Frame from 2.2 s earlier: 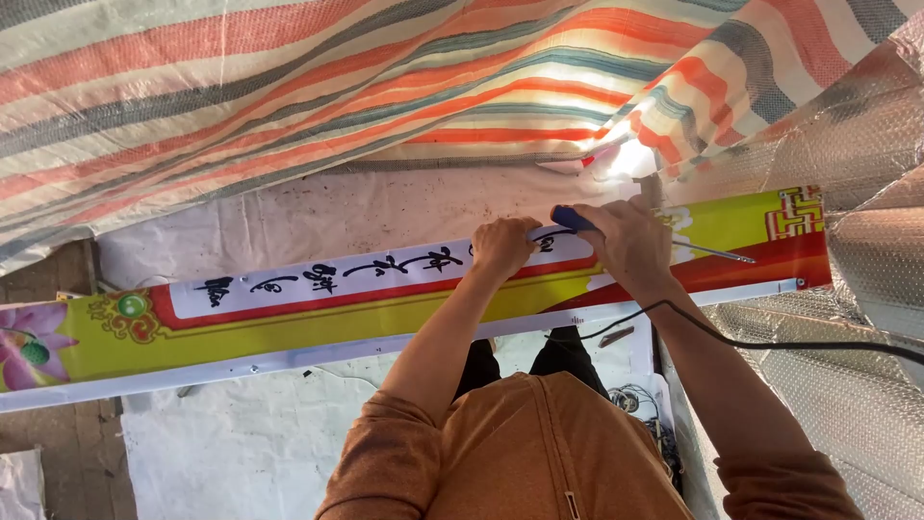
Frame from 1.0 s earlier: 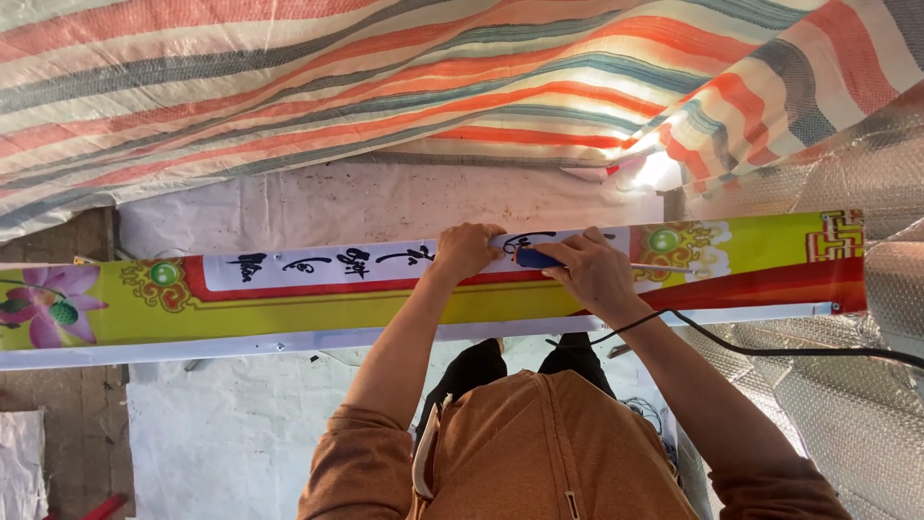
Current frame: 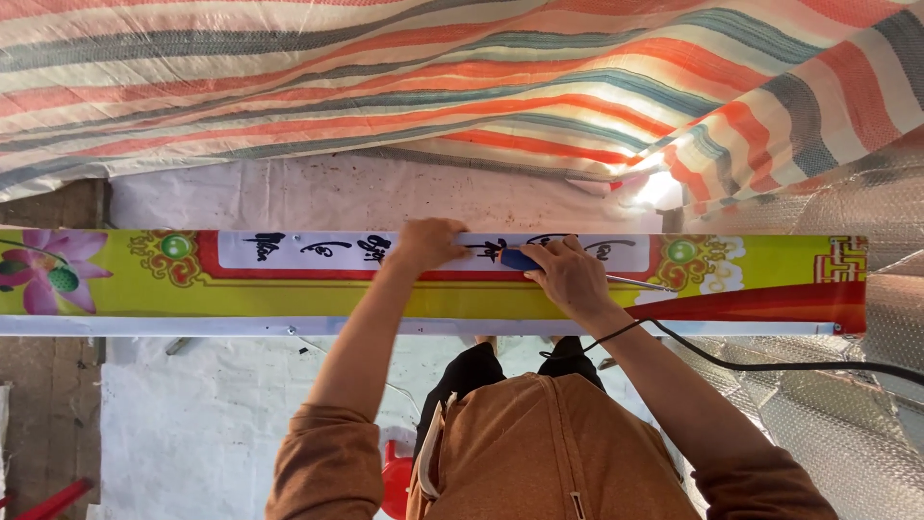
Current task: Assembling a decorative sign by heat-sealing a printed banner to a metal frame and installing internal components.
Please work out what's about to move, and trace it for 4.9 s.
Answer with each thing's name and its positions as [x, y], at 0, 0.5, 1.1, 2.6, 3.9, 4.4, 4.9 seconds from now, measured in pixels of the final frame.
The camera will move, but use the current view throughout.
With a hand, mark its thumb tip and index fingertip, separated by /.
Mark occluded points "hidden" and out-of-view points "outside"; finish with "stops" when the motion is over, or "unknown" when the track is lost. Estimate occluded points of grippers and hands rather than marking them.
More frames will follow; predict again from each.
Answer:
blue and orange screwdriver: [537, 264] [493, 253] [472, 262] [397, 258] [398, 253] [373, 262] [364, 263]
left hand: [468, 253]/[467, 238] [448, 251]/[444, 236] [419, 248]/[418, 232] [377, 251]/[386, 239] [371, 249]/[374, 237] [338, 249]/[351, 234] [326, 250]/[340, 234]
right hand: [527, 270]/[524, 252] [493, 263]/[486, 240] [467, 270]/[462, 247] [389, 262]/[391, 236] [384, 256]/[401, 239] [357, 267]/[363, 247] [346, 269]/[352, 249]

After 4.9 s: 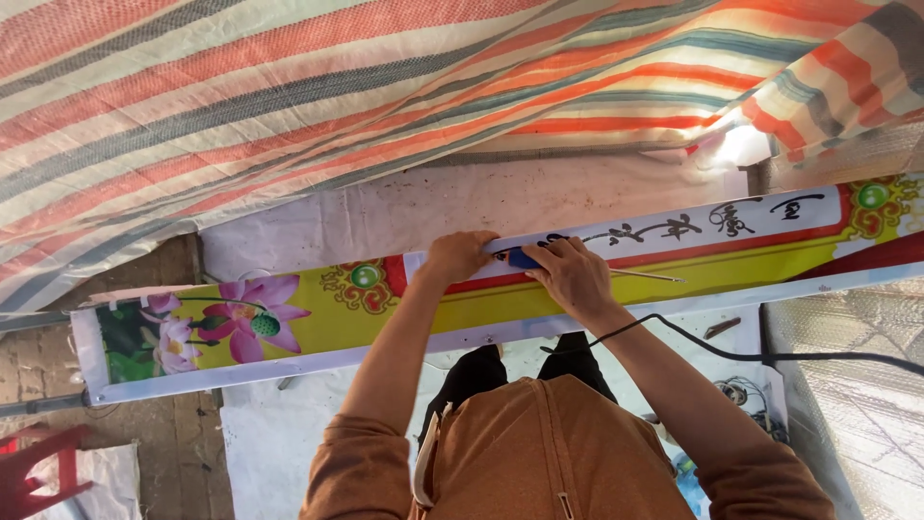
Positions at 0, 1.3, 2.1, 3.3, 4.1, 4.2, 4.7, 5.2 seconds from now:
blue and orange screwdriver: [543, 261] [480, 268] [451, 268] [436, 279] [418, 285] [409, 282] [381, 288] [363, 288]
left hand: [495, 256]/[499, 239] [449, 262]/[451, 248] [423, 266]/[423, 255] [383, 269]/[384, 256] [358, 272]/[367, 257] [360, 275]/[368, 260] [363, 274]/[371, 261] [340, 277]/[349, 263]
right hand: [527, 271]/[527, 250] [477, 275]/[469, 257] [445, 278]/[431, 256] [434, 285]/[415, 266] [415, 293]/[403, 267] [402, 288]/[396, 265] [375, 294]/[374, 269] [355, 292]/[358, 275]

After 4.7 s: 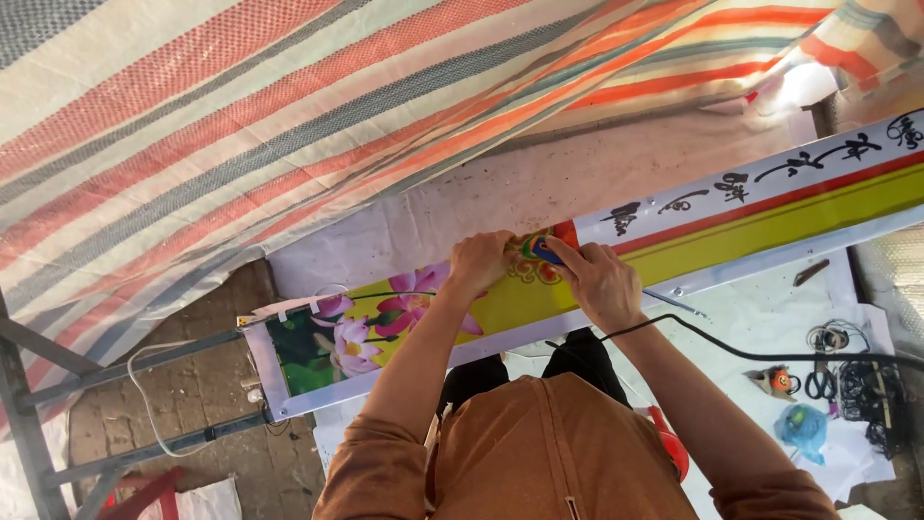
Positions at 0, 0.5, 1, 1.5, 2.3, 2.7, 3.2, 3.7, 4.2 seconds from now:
blue and orange screwdriver: [563, 259] [543, 262] [532, 260] [521, 277] [509, 278] [483, 281] [482, 284] [452, 289] [459, 289]
left hand: [517, 254]/[516, 242] [499, 260]/[496, 246] [503, 260]/[500, 249] [474, 269]/[469, 256] [444, 278]/[446, 264] [450, 276]/[449, 263] [429, 280]/[432, 267] [426, 282]/[429, 269] [416, 286]/[418, 273]
right hand: [558, 265]/[550, 241] [536, 267]/[534, 250] [533, 274]/[523, 253] [511, 280]/[499, 258] [497, 280]/[495, 259] [480, 288]/[463, 266] [479, 293]/[463, 268] [447, 295]/[443, 277] [459, 296]/[439, 275]

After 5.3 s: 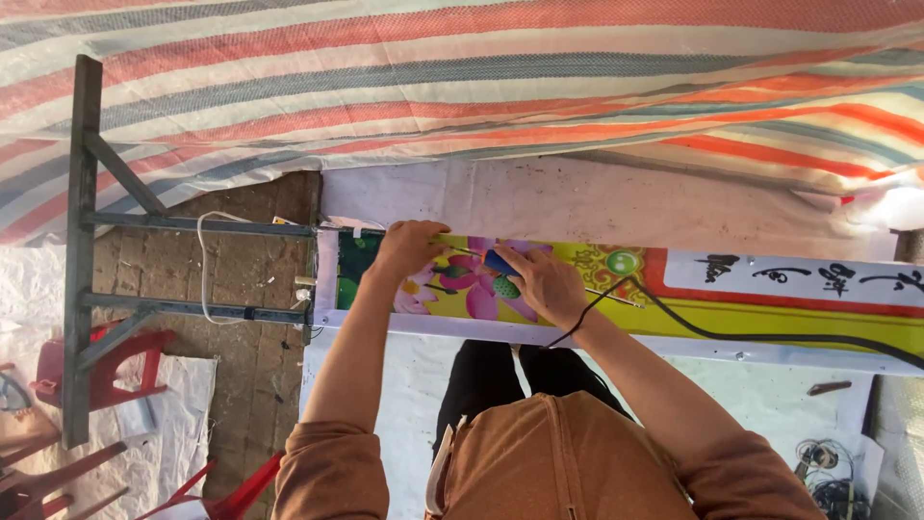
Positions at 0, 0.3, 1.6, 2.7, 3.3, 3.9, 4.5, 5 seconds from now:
blue and orange screwdriver: [514, 267] [509, 271] [435, 265] [387, 260] [340, 266] [378, 277] [405, 267] [418, 268]
left hand: [446, 245]/[448, 231] [441, 242]/[445, 229] [413, 239]/[424, 229] [333, 235]/[343, 221] [334, 231]/[343, 218] [332, 284]/[318, 272] [335, 271]/[327, 253] [329, 267]/[323, 250]
right hand: [507, 272]/[498, 243] [498, 274]/[496, 244] [430, 260]/[437, 244] [391, 262]/[387, 240] [343, 270]/[343, 245] [377, 282]/[388, 254] [406, 278]/[410, 249] [339, 317]/[330, 289]

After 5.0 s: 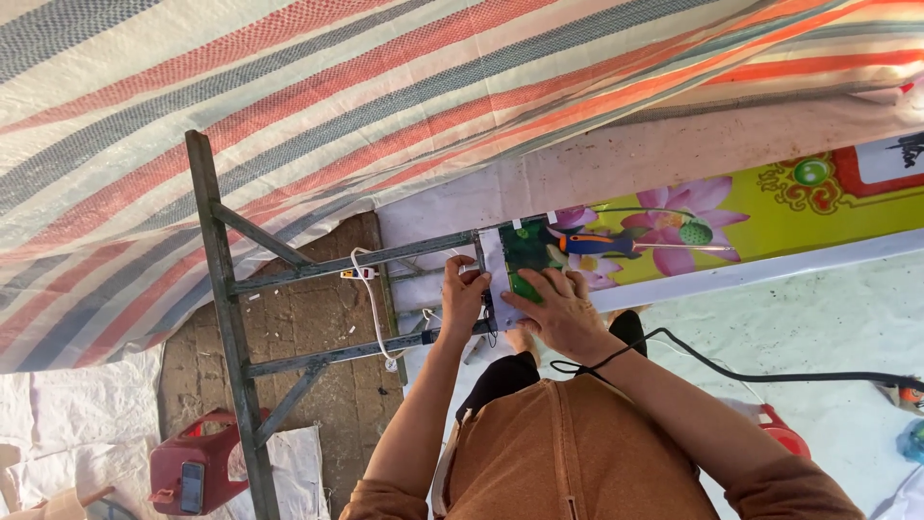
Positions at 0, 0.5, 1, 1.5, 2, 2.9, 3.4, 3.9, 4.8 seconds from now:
left hand: [485, 276]/[472, 261] [505, 267]/[467, 252] [487, 255]/[469, 254] [483, 252]/[473, 250] [482, 253]/[475, 250] [469, 269]/[478, 270] [481, 291]/[478, 274] [494, 283]/[509, 269] [479, 291]/[482, 277]
right hand: [519, 321]/[507, 293] [503, 318]/[505, 285] [512, 264]/[508, 246] [487, 237]/[488, 228] [484, 234]/[493, 226] [511, 302]/[505, 284] [508, 292]/[508, 276] [530, 286]/[524, 269] [522, 298]/[510, 288]

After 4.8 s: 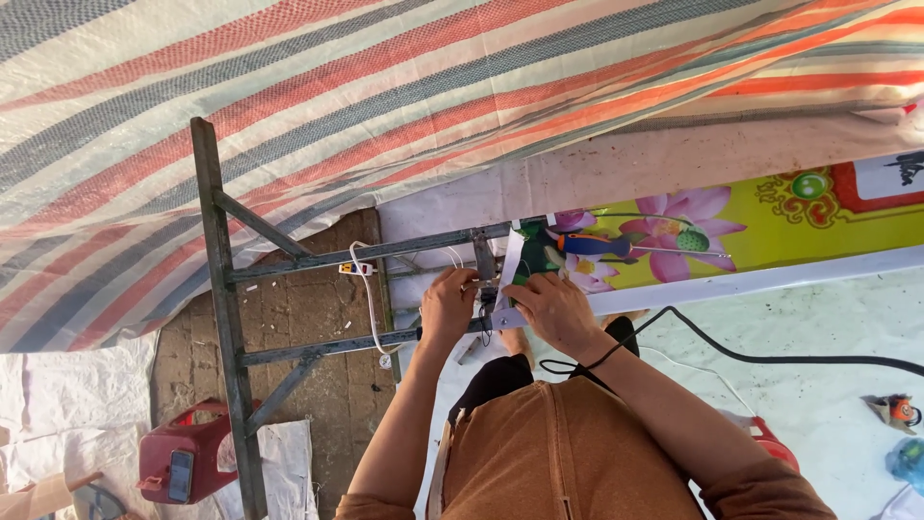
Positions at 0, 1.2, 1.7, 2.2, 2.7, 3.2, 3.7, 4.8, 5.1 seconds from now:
blue and orange screwdriver: [605, 247] [545, 222] [509, 252] [510, 250] [516, 250] [559, 240] [523, 259] [588, 229] [615, 228]
left hand: [475, 292]/[478, 278] [533, 341]/[534, 296] [534, 342]/[532, 301] [533, 343]/[533, 302] [531, 340]/[532, 299] [474, 285]/[471, 269] [477, 288]/[475, 270] [498, 307]/[461, 277] [505, 302]/[467, 281]
right hand: [517, 300]/[506, 290] [533, 240]/[553, 194] [500, 266]/[517, 226] [498, 264]/[514, 224] [504, 264]/[522, 226] [552, 254]/[580, 215] [512, 274]/[532, 236] [582, 248]/[618, 206] [621, 247]/[660, 206]

